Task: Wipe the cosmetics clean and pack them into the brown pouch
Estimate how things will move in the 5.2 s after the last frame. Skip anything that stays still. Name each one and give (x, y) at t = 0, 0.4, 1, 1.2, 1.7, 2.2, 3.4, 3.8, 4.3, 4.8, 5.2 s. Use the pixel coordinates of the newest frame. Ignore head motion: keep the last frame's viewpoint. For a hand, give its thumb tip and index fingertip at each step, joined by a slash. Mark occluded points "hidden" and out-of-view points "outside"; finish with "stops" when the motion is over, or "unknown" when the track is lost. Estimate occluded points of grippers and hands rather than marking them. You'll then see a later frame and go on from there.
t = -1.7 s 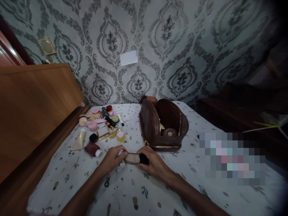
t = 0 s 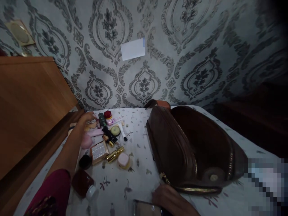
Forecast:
white wipe: (88, 121) (91, 118) outside outside outside outside (141, 209) (133, 208) (124, 200) outside outside
round pink-lidded powder jar: (91, 116) (92, 112) (139, 215) outside outside outside outside outside outside outside outside
left hand: (97, 115)/(95, 115) (99, 111)/(95, 107) (143, 211)/(133, 170) outside/(123, 171) outside/(93, 205) outside (130, 215)/(146, 194) (136, 213)/(136, 176) (126, 207)/(127, 180) outside outside/(135, 210)

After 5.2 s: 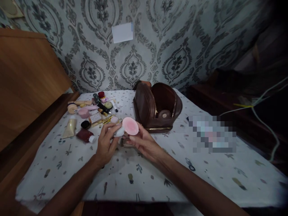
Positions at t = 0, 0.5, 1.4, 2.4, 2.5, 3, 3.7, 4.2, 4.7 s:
white wipe: (119, 132) (125, 137) (117, 134) (124, 135) (125, 135) (125, 136) (128, 144) (128, 140) (126, 139)
round pink-lidded powder jar: (130, 127) (132, 131) (130, 134) (132, 128) (132, 129) (131, 129) (129, 131) stops
left hand: (117, 134)/(122, 126) (121, 139)/(129, 131) (118, 129)/(120, 132) (123, 137)/(126, 129) (122, 138)/(125, 130) (122, 139)/(128, 129) (127, 143)/(136, 139) (132, 146)/(137, 144) (124, 143)/(133, 140)
right hand: (129, 137)/(128, 122) (126, 141)/(132, 121) (123, 144)/(130, 122) (133, 130)/(133, 122) (132, 132)/(132, 122) (129, 133)/(129, 128) (133, 132)/(127, 128) (138, 122)/(125, 126) (135, 126)/(127, 127)

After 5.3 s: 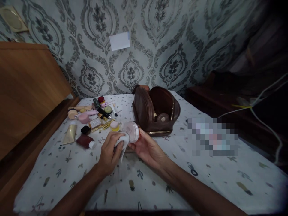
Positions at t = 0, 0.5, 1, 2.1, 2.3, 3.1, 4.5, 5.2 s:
white wipe: (123, 143) (123, 139) (120, 150) (120, 148) (120, 147) (121, 150) (114, 154) (131, 144)
round pink-lidded powder jar: (131, 132) (127, 137) (129, 135) (130, 135) (131, 135) (132, 135) (129, 138) (155, 132)
left hand: (121, 141)/(126, 136) (119, 145)/(126, 137) (119, 134)/(124, 129) (123, 137)/(121, 136) (124, 137)/(122, 136) (123, 144)/(128, 140) (123, 133)/(122, 133) (137, 133)/(131, 127)
right hand: (139, 129)/(133, 128) (127, 145)/(126, 129) (131, 139)/(131, 125) (125, 144)/(133, 125) (126, 143)/(134, 126) (129, 143)/(133, 122) (124, 147)/(131, 125) (147, 143)/(153, 115)

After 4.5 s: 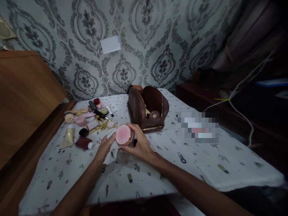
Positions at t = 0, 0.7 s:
white wipe: (112, 152) (126, 141)
round pink-lidded powder jar: (125, 136) (146, 129)
left hand: (119, 132)/(118, 132) (131, 131)/(126, 126)
right hand: (120, 145)/(125, 124) (141, 139)/(144, 113)

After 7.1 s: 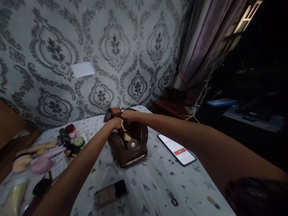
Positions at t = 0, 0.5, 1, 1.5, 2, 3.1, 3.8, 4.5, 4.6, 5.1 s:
white wipe: hidden hidden (118, 120) (97, 143) (67, 175) (65, 199) outside outside outside outside
square gold glitter compact: (60, 168) (60, 168) (60, 168) (60, 168) (56, 170) (85, 181) (81, 194) (80, 209) (84, 211) (77, 214)
right hand: (125, 120)/(124, 119) (124, 122)/(124, 120) (122, 117)/(121, 116) (106, 145)/(107, 146) (88, 197)/(86, 203) outside/(79, 170) outside/(75, 188) outside/(69, 205) outside/(68, 212) outside

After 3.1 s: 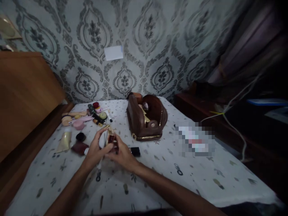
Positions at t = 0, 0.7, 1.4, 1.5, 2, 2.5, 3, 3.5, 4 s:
white wipe: (102, 144) (99, 153) (103, 155) (104, 158) (109, 161) (100, 171) (94, 174) (89, 186) (90, 157)
square gold glitter compact: (111, 141) (108, 148) (108, 156) (110, 157) (105, 158) (100, 160) (97, 159) (104, 157) (106, 159)
left hand: (111, 143)/(107, 130) (100, 142)/(104, 135) (103, 159)/(107, 148) (105, 161)/(108, 151) (108, 166)/(112, 156) (99, 150)/(103, 148) (91, 151)/(94, 151) (86, 189)/(91, 184) (90, 163)/(95, 160)
right hand: (103, 156)/(109, 131) (107, 162)/(108, 140) (107, 167)/(103, 149) (107, 167)/(102, 153) (108, 171)/(104, 166) (109, 170)/(101, 159) (108, 173)/(95, 161) (106, 168)/(100, 157) (107, 168)/(101, 158)

